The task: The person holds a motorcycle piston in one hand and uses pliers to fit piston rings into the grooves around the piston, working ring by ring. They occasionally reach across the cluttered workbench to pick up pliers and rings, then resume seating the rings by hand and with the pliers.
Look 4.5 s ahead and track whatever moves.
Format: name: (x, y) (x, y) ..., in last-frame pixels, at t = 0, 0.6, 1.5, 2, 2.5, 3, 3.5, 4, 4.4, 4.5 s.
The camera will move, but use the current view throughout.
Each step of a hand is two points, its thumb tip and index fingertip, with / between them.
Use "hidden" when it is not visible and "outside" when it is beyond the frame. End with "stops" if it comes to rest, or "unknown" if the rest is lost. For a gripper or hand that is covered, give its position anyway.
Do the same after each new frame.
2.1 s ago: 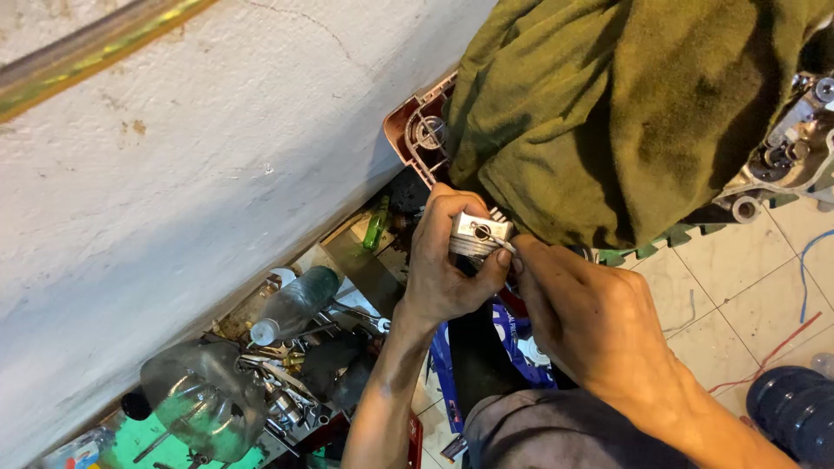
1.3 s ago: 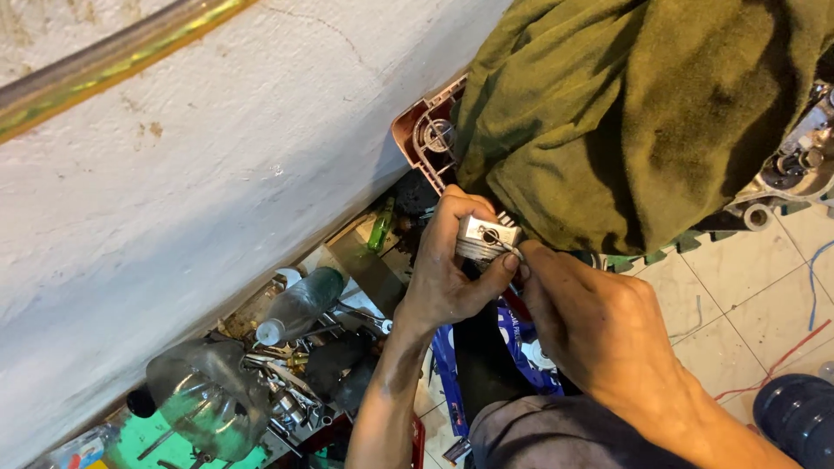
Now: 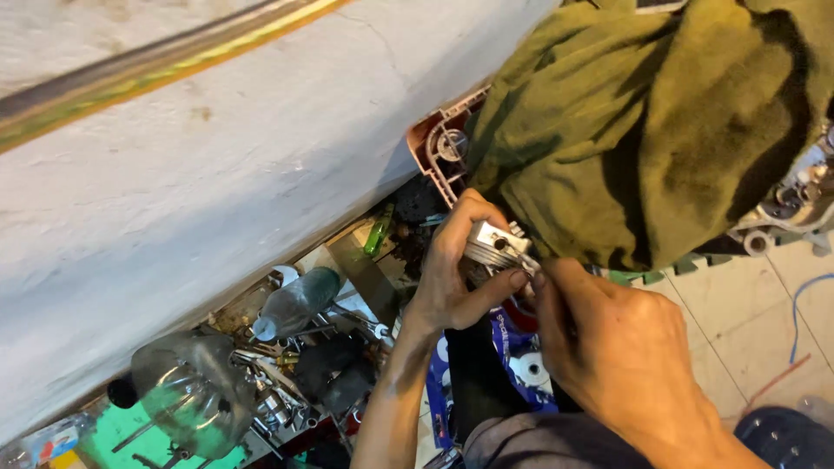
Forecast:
silver motorcycle piston: (496, 245) (492, 248) (487, 249) (462, 252) (447, 260) (443, 265) (452, 271) (447, 269) stops
thin metal pick tool: (525, 261) (515, 264) (506, 263) (500, 266) (485, 247) hidden hidden hidden hidden hidden
left hand: (526, 277)/(503, 234) (518, 272)/(495, 225) (505, 269)/(485, 225) (479, 274)/(466, 213) (496, 282)/(418, 262) (461, 287)/(448, 269) (494, 269)/(429, 232) (484, 256)/(424, 239) (476, 267)/(429, 221) (474, 263)/(427, 218)
right hand: (542, 291)/(557, 297) (520, 290)/(529, 289) (511, 295)/(513, 262) (526, 294)/(520, 265) (533, 278)/(498, 223) (536, 257)/(487, 226) (514, 250)/(465, 228) (504, 253)/(457, 234) (509, 248)/(463, 216) (521, 256)/(484, 207)

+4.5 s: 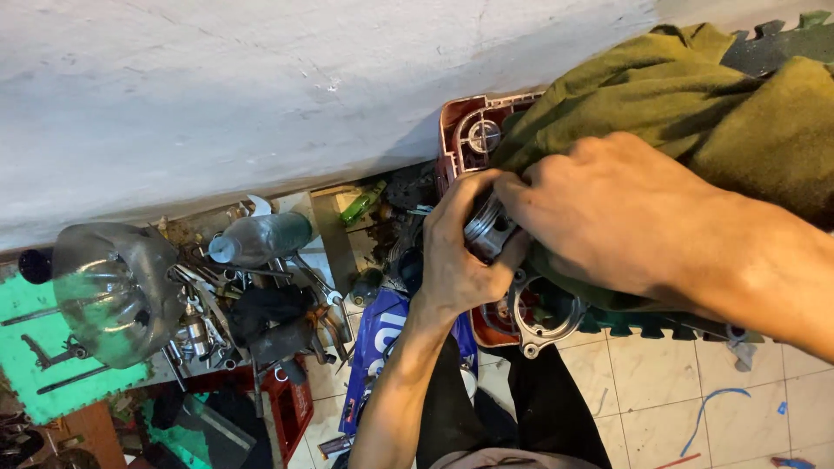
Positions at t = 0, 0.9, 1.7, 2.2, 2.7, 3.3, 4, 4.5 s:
silver motorcycle piston: (490, 229) (488, 219) (481, 213) (488, 215) (491, 216) (491, 219) (493, 219) (490, 212)
left hand: (522, 234)/(500, 176) (510, 233)/(503, 179) (488, 222)/(501, 179) (507, 244)/(496, 177) (512, 235)/(503, 187) (515, 237)/(509, 185) (511, 237)/(515, 192) (502, 222)/(510, 186)
right hand: (563, 242)/(536, 187) (561, 232)/(536, 203) (556, 220)/(525, 186) (560, 219)/(530, 193) (567, 228)/(532, 198) (564, 224)/(519, 199) (569, 229)/(522, 204) (560, 226)/(525, 197)

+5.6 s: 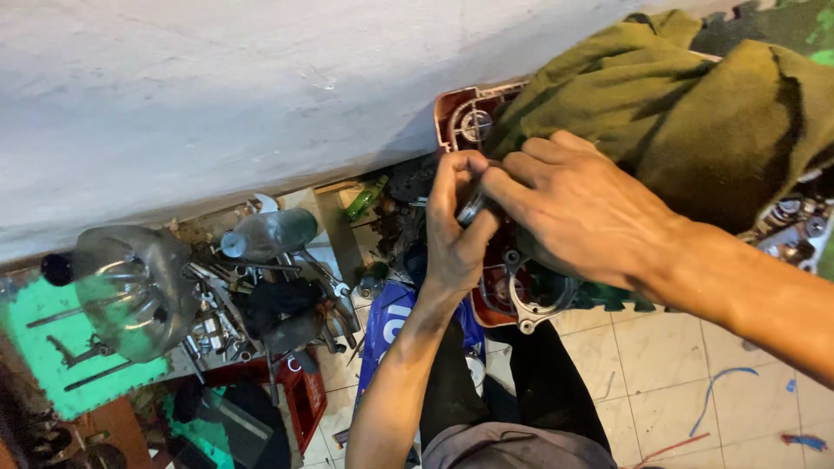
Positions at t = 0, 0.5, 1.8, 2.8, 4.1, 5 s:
left hand: (488, 209)/(484, 168) (494, 213)/(486, 179) (503, 215)/(483, 183) (488, 245)/(475, 188) (482, 230)/(467, 181) (464, 246)/(439, 202)
right hand: (528, 208)/(494, 167) (541, 235)/(500, 191) (534, 244)/(513, 218) (525, 225)/(516, 203) (530, 220)/(503, 192) (570, 346)/(571, 327)

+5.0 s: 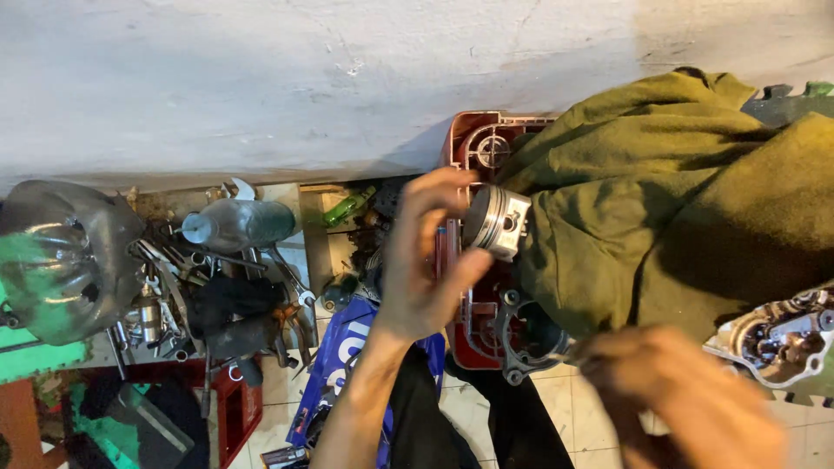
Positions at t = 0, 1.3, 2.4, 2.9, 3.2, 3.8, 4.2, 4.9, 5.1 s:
yellow-handled needle-nose pliers: hidden (177, 255) (177, 255) (199, 232) (211, 220) (168, 325) (204, 422) (561, 454) (586, 350)
left hand: (484, 255)/(464, 198) (212, 329)/(204, 325) (220, 291)/(210, 291) (242, 285)/(230, 282) (240, 292)/(224, 287) (193, 308)/(190, 302) (222, 381)/(226, 382) (323, 328)/(312, 288) (451, 267)/(397, 171)
right hand: (603, 395)/(613, 372) (320, 240)/(311, 227) (245, 267)/(235, 262) (257, 241)/(253, 225) (238, 238)/(231, 215) (222, 316)/(210, 300) (283, 425)/(269, 387) outside/(592, 460) (697, 396)/(668, 338)

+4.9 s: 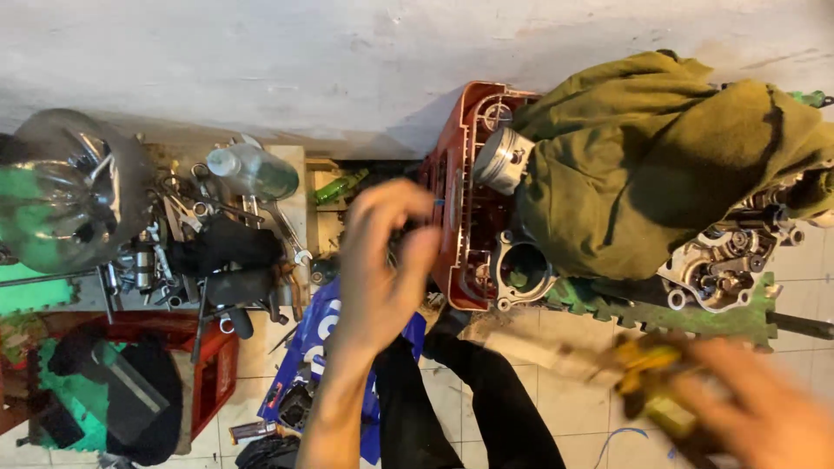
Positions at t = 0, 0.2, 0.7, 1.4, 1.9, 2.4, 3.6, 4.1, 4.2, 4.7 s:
silver motorcycle piston: (503, 160) (503, 160) (518, 173) (511, 176) (508, 179) (500, 194) (512, 196) stops
yellow-handled needle-nose pliers: (625, 369) (683, 241) (653, 181) (635, 175) (626, 172) (631, 189) (638, 186) (639, 195) (641, 196) (641, 209)
left hand: (434, 239)/(416, 207) (532, 200)/(493, 111) (549, 191)/(511, 142) (540, 188)/(501, 150) (535, 192)/(496, 154) (526, 199)/(522, 181) (538, 186)/(529, 174) (534, 208)/(536, 193) (536, 208)/(540, 198) (541, 202)/(537, 183)
right hand: (652, 439)/(641, 383) (747, 295)/(728, 244) (739, 231)/(728, 200) (714, 222)/(731, 221) (714, 192)/(715, 142) (701, 185)/(686, 158) (703, 193)/(702, 148) (690, 199)/(696, 157) (703, 185)/(698, 160) (728, 209)/(727, 174)

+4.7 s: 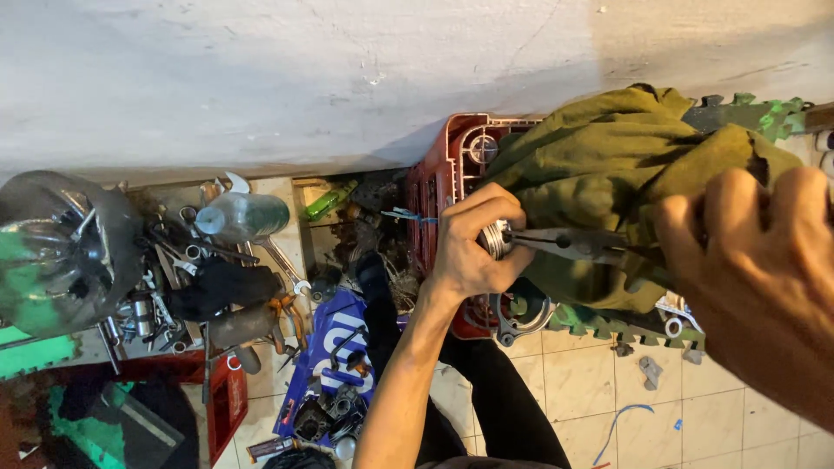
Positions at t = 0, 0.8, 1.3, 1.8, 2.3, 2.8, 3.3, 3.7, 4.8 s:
yellow-handled needle-nose pliers: (628, 250) (628, 254) (640, 231) (475, 349) (390, 410) (302, 301) (230, 281) stops
left hand: (523, 240)/(517, 222) (538, 219)/(524, 216) (530, 237)/(533, 221) (483, 260)/(465, 221) (317, 374)/(338, 364) (288, 364)/(292, 360) (243, 355)/(236, 350) (221, 328)/(218, 324) (287, 359)/(287, 354)
right hand: (722, 256)/(722, 219) (707, 243)/(726, 241) (721, 209)/(741, 200) unknown

